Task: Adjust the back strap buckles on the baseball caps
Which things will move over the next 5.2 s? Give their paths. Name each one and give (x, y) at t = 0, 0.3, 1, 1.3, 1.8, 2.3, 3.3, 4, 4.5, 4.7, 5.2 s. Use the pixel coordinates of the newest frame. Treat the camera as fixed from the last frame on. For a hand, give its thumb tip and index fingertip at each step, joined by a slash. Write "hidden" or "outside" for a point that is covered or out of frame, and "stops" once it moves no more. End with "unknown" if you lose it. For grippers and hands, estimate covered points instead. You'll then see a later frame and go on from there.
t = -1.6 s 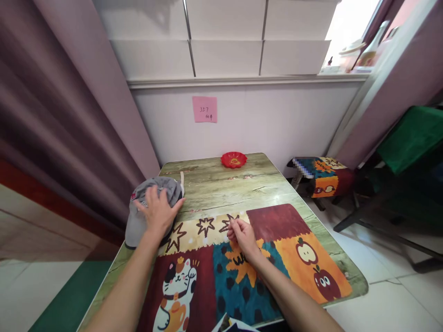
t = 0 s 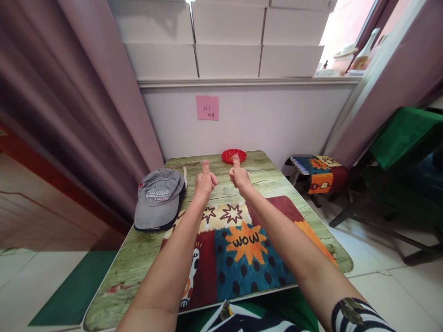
gray baseball cap: (159, 196) (159, 196) (157, 193) (161, 168) (224, 176) (227, 171) (220, 182) (219, 176) stops
left hand: (205, 162)/(216, 182) (219, 189)/(217, 195) (169, 179)/(167, 182) (154, 163)/(149, 163) (220, 173)/(222, 175) (216, 176)/(211, 174) (214, 185)/(214, 180) (213, 180)/(210, 178) (216, 178)/(216, 177) stops

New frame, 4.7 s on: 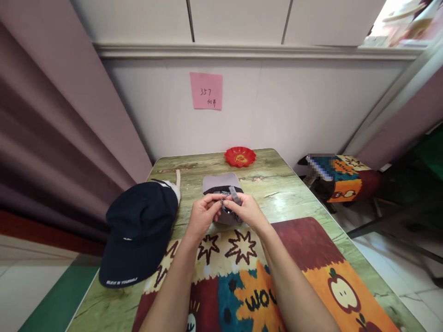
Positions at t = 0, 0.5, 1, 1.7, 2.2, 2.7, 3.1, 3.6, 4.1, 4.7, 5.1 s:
left hand: (224, 202)/(226, 198) (226, 202)/(224, 196) (223, 199)/(220, 194) (224, 200)/(222, 192) (225, 200)/(223, 192) (227, 202)/(226, 195) (227, 205)/(226, 198) (229, 207)/(228, 201) (217, 197)/(214, 201) (217, 197)/(214, 204) (223, 199)/(222, 203)
right hand: (224, 203)/(225, 205) (226, 197)/(229, 201) (233, 190)/(232, 196) (229, 195)/(229, 202) (228, 196)/(229, 203) (230, 200)/(229, 206) (233, 197)/(232, 202) (231, 199)/(232, 204) (234, 208)/(234, 195) (246, 195)/(237, 185) (220, 205)/(217, 197)

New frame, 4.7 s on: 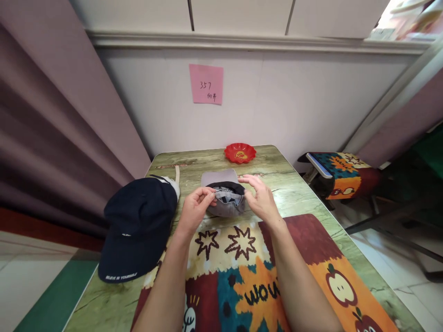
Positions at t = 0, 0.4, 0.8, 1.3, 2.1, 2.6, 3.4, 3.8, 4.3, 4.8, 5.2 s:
left hand: (217, 194)/(213, 200) (222, 195)/(222, 200) (213, 192)/(213, 198) (218, 194)/(217, 192) (212, 196)/(210, 198) (218, 192)/(219, 195) (225, 201)/(221, 195) (223, 200)/(221, 194) (224, 201)/(223, 193) (226, 201)/(225, 194) (227, 201)/(226, 195)
right hand: (246, 192)/(237, 182) (219, 201)/(216, 194) (220, 201)/(221, 194) (220, 202)/(220, 195) (243, 193)/(238, 195) (223, 200)/(217, 196) (227, 189)/(229, 196) (229, 187)/(230, 193) (231, 186)/(231, 191) (230, 190)/(231, 195) (231, 195)/(232, 198)

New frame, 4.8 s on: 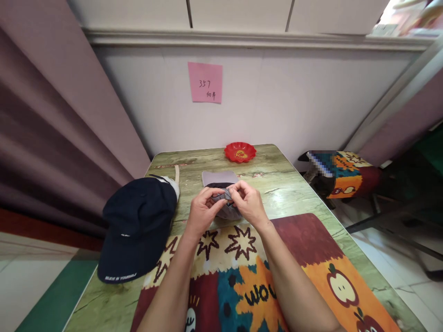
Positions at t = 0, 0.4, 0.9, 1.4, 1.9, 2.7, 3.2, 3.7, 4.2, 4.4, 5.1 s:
left hand: (226, 200)/(224, 194) (227, 201)/(226, 195) (228, 204)/(229, 198) (231, 209)/(232, 202) (222, 200)/(221, 194) (220, 197)/(219, 198) (209, 197)/(208, 199) (220, 199)/(219, 200) (217, 207)/(216, 206) (214, 200)/(216, 205) (217, 199)/(217, 203)
right hand: (230, 190)/(231, 195) (231, 195)/(232, 198) (232, 201)/(236, 204) (230, 201)/(234, 204) (224, 201)/(222, 192) (223, 201)/(222, 196) (223, 200)/(222, 195) (225, 202)/(220, 195) (226, 198)/(226, 205) stops

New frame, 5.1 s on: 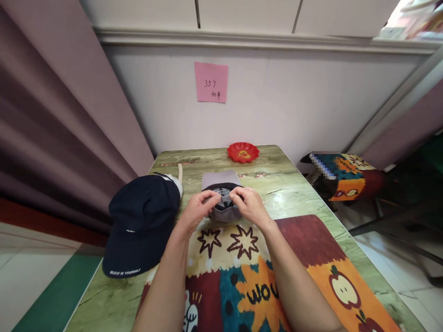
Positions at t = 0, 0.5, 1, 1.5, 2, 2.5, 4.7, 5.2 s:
gray baseball cap: (222, 196) (223, 197) (223, 198) (223, 192) (227, 206) (229, 205) (235, 191) (276, 186)
left hand: (221, 197)/(220, 202) (198, 189)/(198, 188) (201, 211)/(212, 193) (194, 184)/(194, 180) (202, 188)/(200, 183) (206, 186)/(204, 181) (225, 206)/(221, 199) (226, 205)/(224, 199)
right hand: (231, 194)/(230, 202) (251, 184)/(246, 182) (251, 204)/(238, 196) (252, 183)/(250, 183) (243, 183)/(243, 178) (245, 184)/(245, 177) (249, 190)/(255, 201) (302, 186)/(300, 185)

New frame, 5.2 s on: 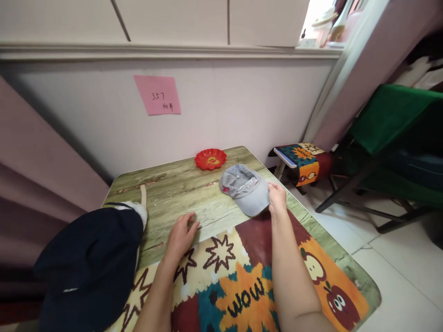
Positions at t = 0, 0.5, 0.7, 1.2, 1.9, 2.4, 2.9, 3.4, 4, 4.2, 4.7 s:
gray baseball cap: (245, 189) (254, 183) (254, 183) (256, 184) (256, 184) (255, 191) stops
navy baseball cap: (90, 266) (90, 266) (90, 266) (90, 266) (90, 266) (90, 266) (90, 266) (90, 266) (97, 274) (84, 282) (48, 287)
left hand: (197, 222)/(196, 216) (194, 219)/(193, 216) (194, 219)/(193, 218) (192, 220)/(193, 220) (191, 220)/(193, 221) (191, 223)/(194, 225) (191, 225)/(194, 226) (97, 239)/(81, 237) (85, 244)/(85, 240) (61, 252)/(57, 252) outside/(4, 271)
right hand: (267, 184)/(267, 182) (275, 181)/(273, 179) (262, 181)/(267, 174) (251, 191)/(255, 184) (252, 192)/(255, 185) (247, 189)/(249, 184) (219, 203)/(219, 205) (219, 204)/(220, 205) (219, 203)/(219, 204) (219, 204)/(219, 206) (181, 216)/(173, 212)

